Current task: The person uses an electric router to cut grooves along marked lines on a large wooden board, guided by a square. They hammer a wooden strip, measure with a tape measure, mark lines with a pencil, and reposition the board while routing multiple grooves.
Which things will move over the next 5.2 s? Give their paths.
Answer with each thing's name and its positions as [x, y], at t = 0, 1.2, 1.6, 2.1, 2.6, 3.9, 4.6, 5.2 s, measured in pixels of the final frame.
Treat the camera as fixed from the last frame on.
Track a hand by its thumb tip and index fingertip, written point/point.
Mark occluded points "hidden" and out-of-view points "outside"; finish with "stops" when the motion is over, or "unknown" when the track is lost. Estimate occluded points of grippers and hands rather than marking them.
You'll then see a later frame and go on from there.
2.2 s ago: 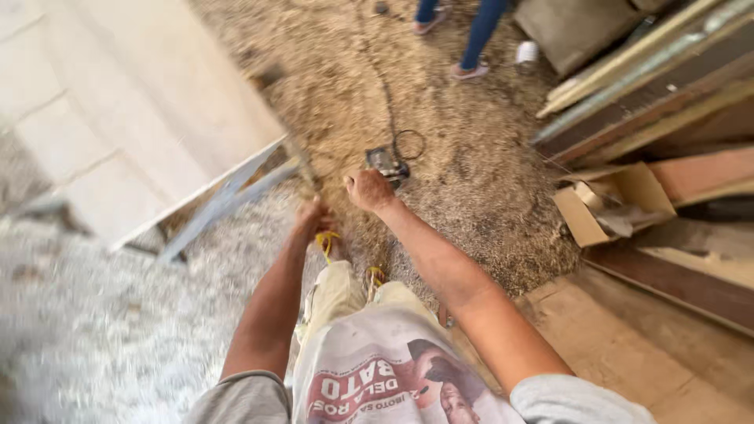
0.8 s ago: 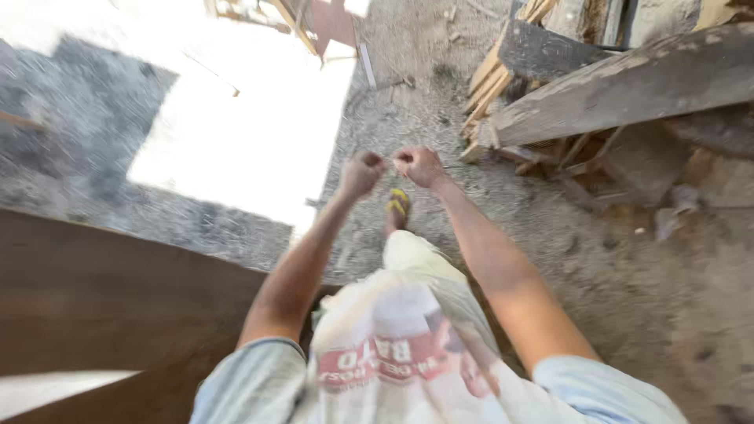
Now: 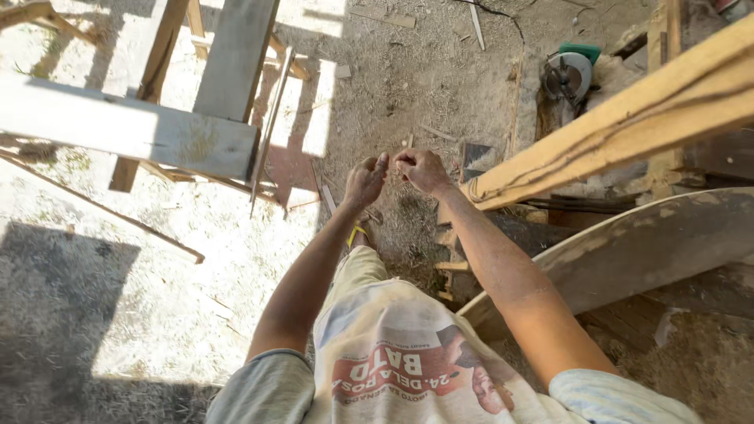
left hand: [386, 153]/[385, 169] outside outside outside outside outside outside outside
right hand: [397, 161]/[396, 160] outside outside outside outside outside outside outside

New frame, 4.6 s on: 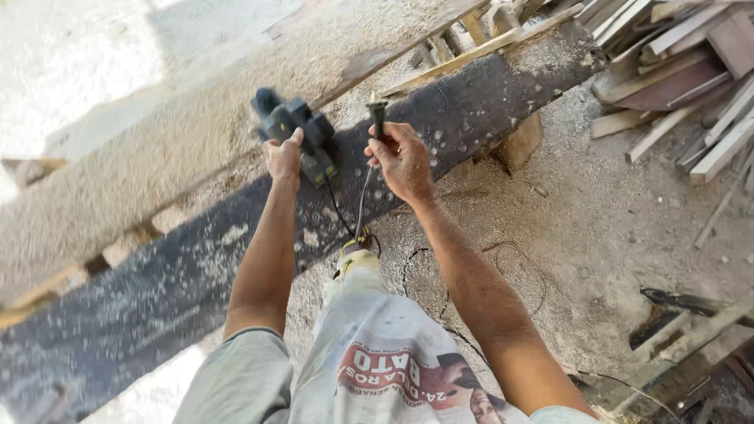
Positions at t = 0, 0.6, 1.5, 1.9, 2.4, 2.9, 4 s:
dark electric hand planer with cord: [297, 133] [333, 145] [596, 176] [700, 161] outside outside outside
left hand: [303, 120]/[278, 130] [345, 112]/[337, 125] [611, 145]/[610, 160] [714, 147]/[685, 161] outside outside outside
right hand: [374, 139]/[372, 128] [399, 116]/[400, 119] [607, 148]/[604, 166] [712, 143]/[695, 153] outside outside unknown

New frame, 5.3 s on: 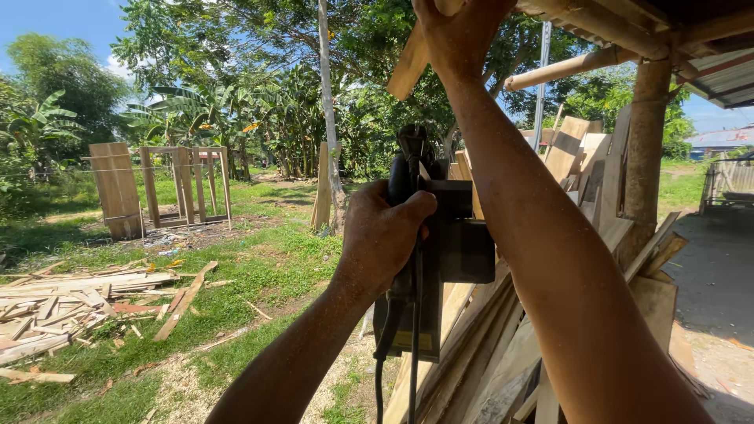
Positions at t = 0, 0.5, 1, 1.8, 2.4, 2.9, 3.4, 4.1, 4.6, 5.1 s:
dark electric hand planer with cord: [426, 247] [419, 235] [425, 238] outside hidden hidden hidden hidden hidden hidden
wood and brass planer fence guide: hidden hidden [514, 55] outside hidden hidden hidden hidden hidden hidden
left hand: [428, 204]/[421, 215] [421, 183]/[418, 194] [430, 198]/[424, 205] outside unknown

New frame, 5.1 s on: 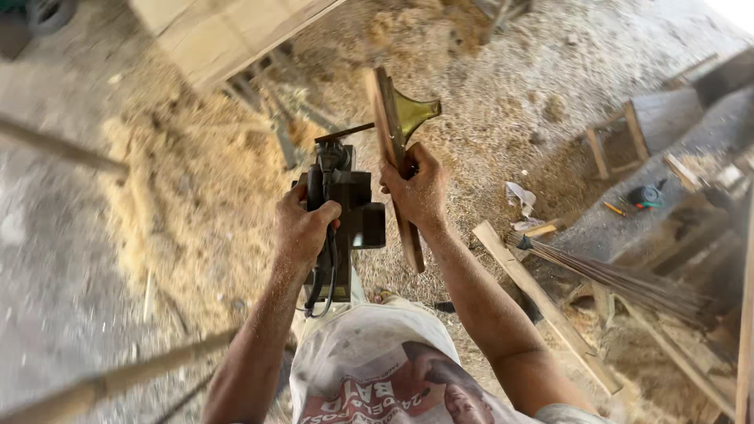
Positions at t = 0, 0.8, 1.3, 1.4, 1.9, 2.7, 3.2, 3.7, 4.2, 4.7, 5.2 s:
dark electric hand planer with cord: [342, 218] [365, 27] outside outside outside outside outside outside outside outside outside
wood and brass planer fence guide: [398, 141] outside outside outside outside outside outside outside stops
left hand: [334, 205]/[331, 194] [371, 23]/[372, 23] outside outside outside outside outside outside outside outside outside
right hand: [383, 162]/[394, 162] [426, 3]/[436, 14] outside outside outside outside outside outside outside outside outside

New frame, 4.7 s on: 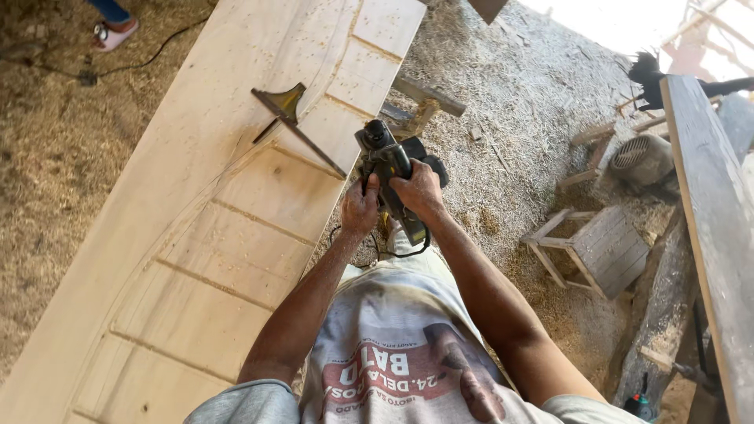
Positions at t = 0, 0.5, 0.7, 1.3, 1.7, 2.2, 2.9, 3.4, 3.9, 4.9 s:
dark electric hand planer with cord: [396, 177] [406, 161] [382, 165] [281, 190] [298, 152] [344, 89] [328, 75] [308, 108] [301, 115] [300, 104]
wood and brass planer fence guide: [289, 115] [289, 115] [289, 115] [289, 115] [289, 115] [289, 115] [275, 112] [238, 71] [297, 27] [310, 17]
left hand: [374, 177]/[376, 185] [381, 152]/[381, 161] [337, 156]/[337, 169] [234, 213]/[245, 219] [218, 196]/[228, 205] [242, 156]/[243, 157] [291, 144]/[286, 148] [272, 110]/[275, 114] [336, 78]/[325, 75] [273, 82]/[253, 87]
right hand: [393, 181]/[400, 169] [400, 162]/[407, 155] [378, 165]/[384, 156] [286, 188]/[289, 177] [309, 154]/[313, 147] [351, 97]/[354, 92] [343, 90]/[345, 87] [311, 128]/[318, 128] [308, 73]/[317, 72] [318, 65]/[322, 52]

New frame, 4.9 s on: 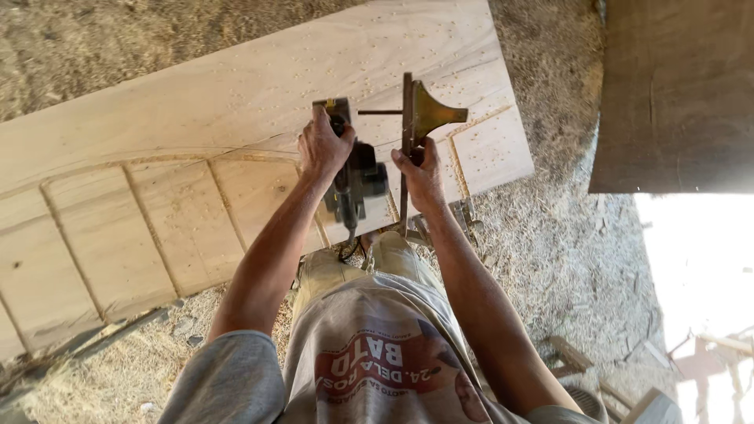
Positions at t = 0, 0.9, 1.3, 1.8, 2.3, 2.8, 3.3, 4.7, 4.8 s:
dark electric hand planer with cord: [349, 167] [349, 188] [350, 187] [348, 201] [339, 199] [338, 182] [338, 173] [341, 182] [341, 182]
wood and brass planer fence guide: [416, 124] [440, 194] [413, 188] [346, 183] [337, 162] [235, 164] [186, 179] [249, 188] [251, 190]
left hand: [347, 125]/[327, 114] [380, 181]/[353, 171] [372, 183]/[331, 152] [340, 176]/[323, 165] [332, 110]/[276, 84] [210, 106]/[158, 104] [235, 118]/[160, 125] [241, 128]/[238, 144] [248, 125]/[247, 142]
right hand: [393, 152]/[412, 139] [419, 207]/[435, 184] [381, 201]/[401, 174] [358, 186]/[343, 164] [343, 172]/[335, 151] [328, 157]/[328, 131] [331, 136]/[343, 111] [335, 141]/[344, 123] [334, 140]/[343, 128]

